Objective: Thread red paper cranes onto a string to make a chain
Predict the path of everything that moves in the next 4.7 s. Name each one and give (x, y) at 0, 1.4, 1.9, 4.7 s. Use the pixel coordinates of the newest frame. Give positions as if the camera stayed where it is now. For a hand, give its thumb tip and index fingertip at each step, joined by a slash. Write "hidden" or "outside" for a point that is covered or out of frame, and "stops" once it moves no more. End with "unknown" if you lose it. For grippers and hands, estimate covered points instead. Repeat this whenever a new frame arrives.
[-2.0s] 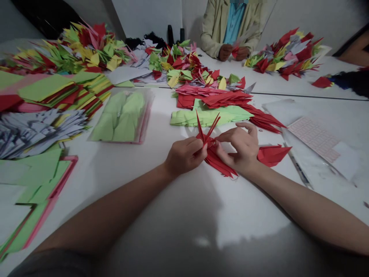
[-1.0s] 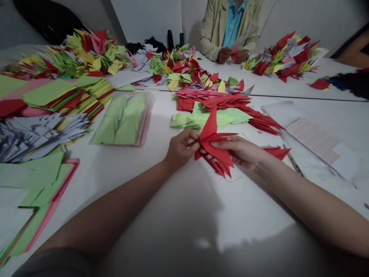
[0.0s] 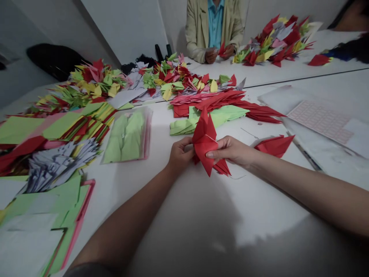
red paper crane: (205, 141) (209, 142) (206, 152) (207, 137)
left hand: (200, 147)/(201, 145) (203, 150)/(201, 151) (200, 148)/(202, 137) (201, 146)/(201, 147)
right hand: (208, 157)/(205, 157) (208, 147)/(208, 146) (212, 147)/(211, 147) unknown

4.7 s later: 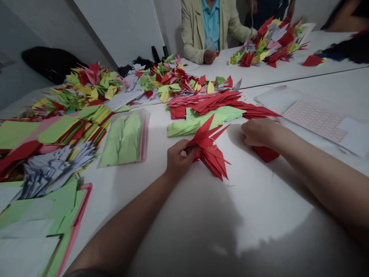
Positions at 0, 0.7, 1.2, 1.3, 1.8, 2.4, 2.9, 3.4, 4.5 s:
red paper crane: (205, 138) (187, 124) (191, 128) (195, 131) (201, 136) (201, 143) (199, 141) (200, 143) (204, 145)
strung stack of red paper cranes: (215, 162) (215, 162) (213, 158) (214, 158) (231, 164) stops
left hand: (198, 148)/(198, 148) (180, 133)/(182, 140) (184, 136)/(185, 138) (187, 137)/(187, 141) (193, 142)/(193, 144) (205, 154)/(202, 153) (205, 154)/(200, 156) (206, 155)/(202, 155) (198, 148)/(200, 146)

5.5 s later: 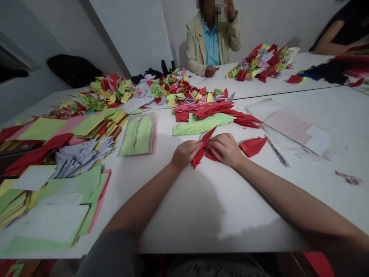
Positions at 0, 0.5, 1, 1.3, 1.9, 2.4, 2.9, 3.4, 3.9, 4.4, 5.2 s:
left hand: (200, 147)/(203, 145) (199, 150)/(204, 147) (200, 150)/(205, 148) (201, 150)/(205, 149) (195, 144)/(196, 141) (197, 148)/(200, 140) (199, 146)/(201, 144) (198, 145)/(200, 145) (200, 147)/(202, 146) (204, 151)/(206, 151) (202, 151)/(205, 149)
right hand: (210, 148)/(208, 146) (210, 147)/(208, 147) (210, 148)/(208, 147) (209, 149)/(206, 148) (215, 144)/(215, 135) (212, 143)/(210, 142) (210, 146)/(209, 144) (209, 149)/(209, 150) stops

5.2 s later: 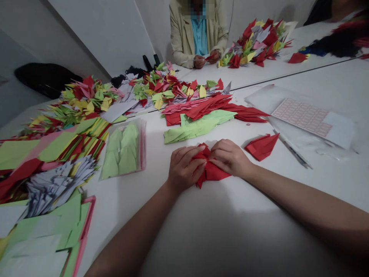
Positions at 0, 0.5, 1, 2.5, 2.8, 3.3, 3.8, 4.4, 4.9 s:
left hand: (203, 163)/(206, 162) (201, 161)/(205, 158) (201, 161)/(204, 161) (195, 160)/(196, 147) (198, 157)/(198, 156) (200, 156)/(203, 152) (200, 156)/(201, 154) (198, 158)/(200, 159) (202, 163)/(200, 166)
right hand: (211, 160)/(210, 160) (212, 161)/(210, 160) (214, 157)/(208, 157) (213, 153)/(211, 153) (211, 155)/(210, 154) (211, 156)/(214, 157) (218, 141)/(219, 143) (209, 155)/(210, 156) (207, 160)/(205, 159)

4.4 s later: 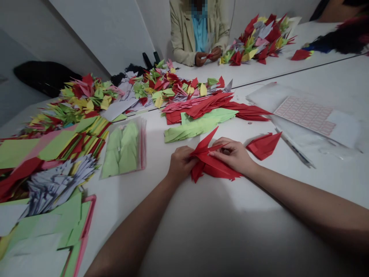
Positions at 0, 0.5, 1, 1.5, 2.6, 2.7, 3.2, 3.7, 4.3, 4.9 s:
red paper crane: (206, 152) (207, 157) (208, 159) (211, 155) (206, 145) (206, 145) (203, 144) (203, 147) (204, 148) (207, 149)
left hand: (199, 157)/(200, 158) (202, 162)/(200, 165) (201, 162)/(199, 166) (204, 161)/(199, 170) (197, 150)/(195, 150) (201, 153)/(197, 152) (204, 157)/(202, 156) (208, 161)/(204, 158) (201, 154)/(200, 156) (203, 155)/(201, 155)
right hand: (210, 154)/(211, 155) (208, 159)/(206, 158) (206, 162)/(204, 159) (209, 157)/(208, 159) (207, 159)/(205, 152) (206, 158)/(206, 156) (208, 156)/(210, 159) (209, 156)/(212, 158) (209, 154)/(213, 155) (211, 152)/(212, 153)

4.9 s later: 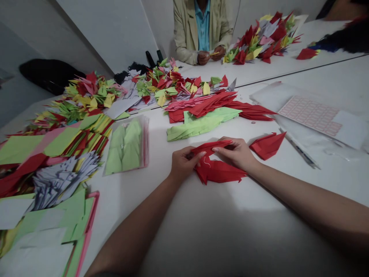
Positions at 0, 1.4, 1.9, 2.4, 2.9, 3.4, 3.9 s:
red paper crane: (210, 148) (207, 157) (206, 158) hidden hidden hidden (210, 157)
strung stack of red paper cranes: (224, 172) (221, 176) (221, 177) (221, 179) (219, 182) (218, 178) (218, 178)
small folded red paper tag: (202, 171) (197, 153) (194, 152) stops
left hand: (206, 153)/(204, 154) (206, 160)/(213, 157) (207, 162)/(211, 156) (207, 163)/(209, 164) (207, 163)/(206, 164) (206, 163)/(208, 160) (206, 163)/(209, 159)
right hand: (214, 150)/(215, 151) (212, 161)/(210, 159) (213, 161)/(209, 160) (212, 163)/(209, 164) (213, 163)/(207, 165) (214, 161)/(209, 161) (218, 160)/(214, 161)

